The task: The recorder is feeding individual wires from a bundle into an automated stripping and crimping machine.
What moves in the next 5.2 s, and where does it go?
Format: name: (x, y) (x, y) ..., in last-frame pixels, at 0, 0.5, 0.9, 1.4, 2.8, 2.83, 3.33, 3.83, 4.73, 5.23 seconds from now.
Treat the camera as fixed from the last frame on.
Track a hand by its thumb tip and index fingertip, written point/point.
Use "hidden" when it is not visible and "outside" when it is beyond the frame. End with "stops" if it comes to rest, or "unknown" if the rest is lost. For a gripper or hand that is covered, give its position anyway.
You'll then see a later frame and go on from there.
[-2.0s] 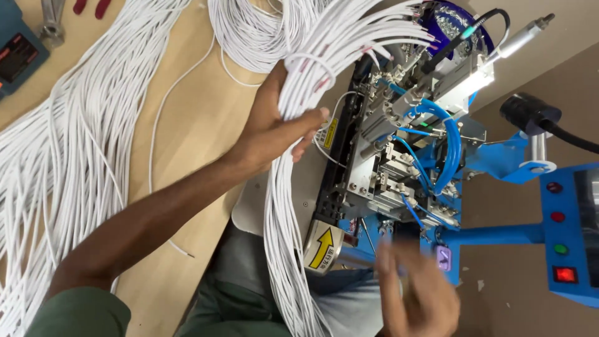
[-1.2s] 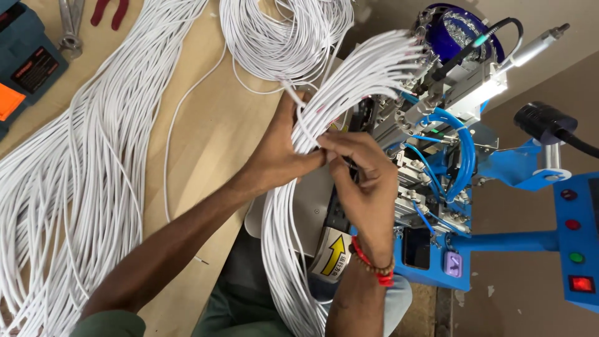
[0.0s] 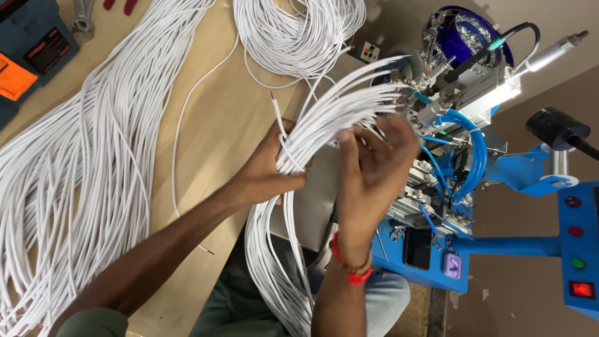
bundle of white wires: (270, 197) (264, 188) (261, 209) (263, 210) (244, 193) (243, 193) (235, 210) (240, 213) (167, 223) (218, 223)
left hand: (303, 176)/(299, 135) (290, 160)/(279, 130) (300, 180)/(281, 136) (294, 181)/(276, 135) (257, 138)/(276, 142) (260, 141)/(277, 143) (262, 180)/(264, 168) (270, 199)/(272, 170) (176, 214)/(197, 213) (232, 177)/(233, 173)
right hand: (346, 137)/(375, 128) (277, 224)/(294, 204) (284, 165)/(290, 147) (278, 176)/(280, 165) (222, 201)/(246, 189) (223, 200)/(246, 187) (286, 177)/(289, 173) (309, 145)/(310, 150) outside/(302, 299) outside/(337, 292)

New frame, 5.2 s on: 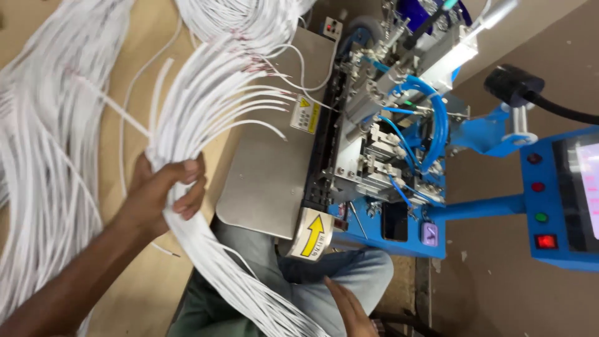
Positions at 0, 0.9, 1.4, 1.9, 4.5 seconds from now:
bundle of white wires: (185, 215) (209, 197) (206, 194) (209, 197) (244, 137)
left hand: (194, 166)/(196, 162) (190, 123)/(229, 139) (170, 121)/(189, 124) (164, 89)/(161, 110) (219, 15)/outside
right hand: (307, 325)/(319, 269) (224, 191)/(218, 190) (225, 183)/(224, 184) (224, 183)/(226, 193) (390, 330)/(394, 327)

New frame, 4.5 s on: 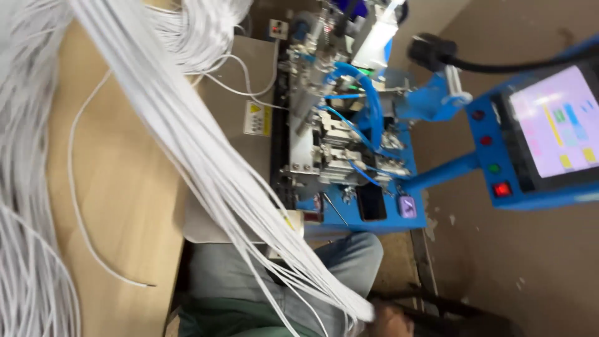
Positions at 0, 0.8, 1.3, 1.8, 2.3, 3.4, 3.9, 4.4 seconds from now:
bundle of white wires: (201, 154) (189, 157) (163, 214) (76, 117) (93, 174) (117, 225) (108, 223) (122, 229)
left hand: (138, 39)/(130, 25) (189, 97)/(172, 65) unknown
right hand: (391, 311)/(394, 307) outside/(329, 276) outside (189, 326)/(192, 300) (189, 328)/(194, 304) outside/(180, 316) outside/(186, 309) (235, 285)/(232, 272)

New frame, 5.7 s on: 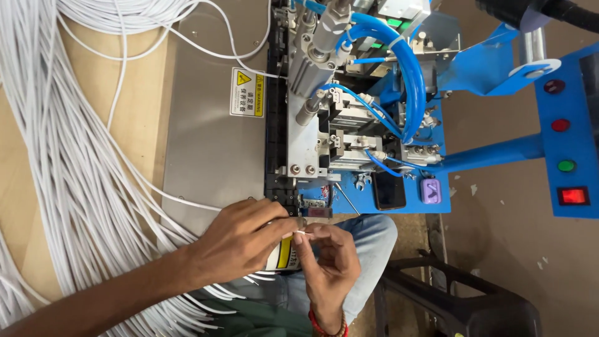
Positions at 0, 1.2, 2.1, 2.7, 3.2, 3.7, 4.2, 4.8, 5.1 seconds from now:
single white wire: (173, 198) (172, 196) (170, 180) (172, 192) (169, 189) (171, 183) (169, 198) (170, 188) (179, 180)
left hand: (279, 238)/(295, 222) (277, 236)/(294, 225) (270, 229)/(287, 220) (265, 218)/(284, 197) (262, 218)/(281, 199) (263, 218)/(280, 199) (259, 217)/(272, 199) (255, 179)/(254, 166) (291, 243)/(296, 222)
right hand: (300, 239)/(317, 229) (316, 243)/(314, 234) (310, 234)/(308, 229) (310, 202)/(307, 200) (309, 203)/(306, 201) (310, 207)/(307, 201) (309, 201)/(306, 197) (255, 286)/(258, 269) (290, 259)/(297, 246)

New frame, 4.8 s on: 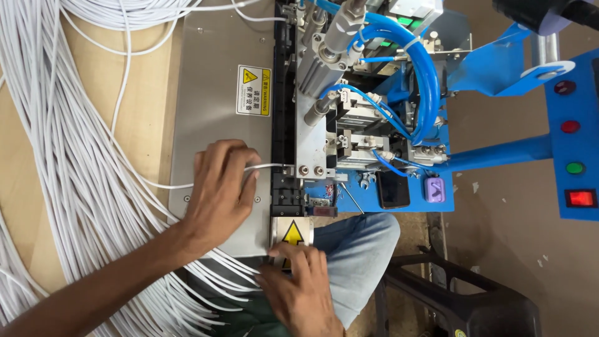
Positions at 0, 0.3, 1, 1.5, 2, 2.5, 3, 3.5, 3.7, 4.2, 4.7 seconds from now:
single white wire: (178, 186) (188, 178) stops
single white wire: hidden (187, 200) (189, 199) (189, 199) (187, 208) (186, 205) (182, 200) (178, 197) (178, 202) (179, 198) (181, 184)
left hand: (260, 176)/(260, 163) (296, 241)/(302, 220) (288, 245)/(303, 231) (290, 244)/(302, 236) (291, 242)/(296, 235) (286, 238)/(291, 237) (270, 223)/(296, 212) (271, 221)/(294, 205) (268, 218)/(287, 198) (263, 217)/(283, 194) (268, 216)/(285, 194)
right hand: (259, 282)/(263, 266) (295, 256)/(302, 243) (316, 245)/(333, 234) (313, 244)/(320, 227) (311, 240)/(321, 240) (321, 249)/(318, 242) (318, 217)/(316, 215) (320, 211)/(318, 207) (315, 200)/(313, 198) stops

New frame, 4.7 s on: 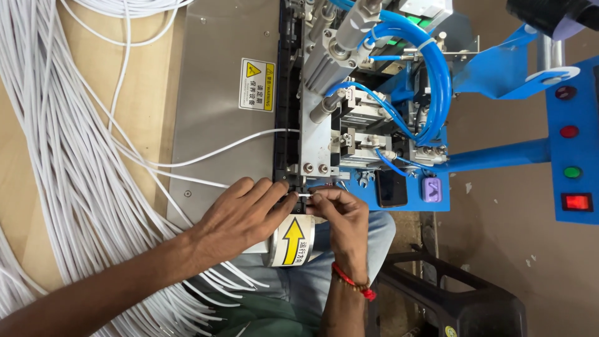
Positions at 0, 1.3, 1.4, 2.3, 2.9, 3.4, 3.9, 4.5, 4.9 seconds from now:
single white wire: (183, 178) (175, 189) (175, 189) (201, 185) stops
left hand: (271, 212)/(288, 190) (262, 180)/(266, 171) (269, 185)/(272, 177) (295, 243)/(313, 227) (295, 250)/(310, 235) (288, 244)/(310, 233) (287, 244)/(309, 239) stops
right hand: (318, 199)/(315, 193) (249, 287)/(250, 269) (250, 291)/(251, 276) (317, 241)/(332, 228) (322, 248)/(336, 236) (321, 248)/(338, 237) (321, 249)/(330, 236) (321, 247)/(341, 237) (319, 249)/(337, 238)

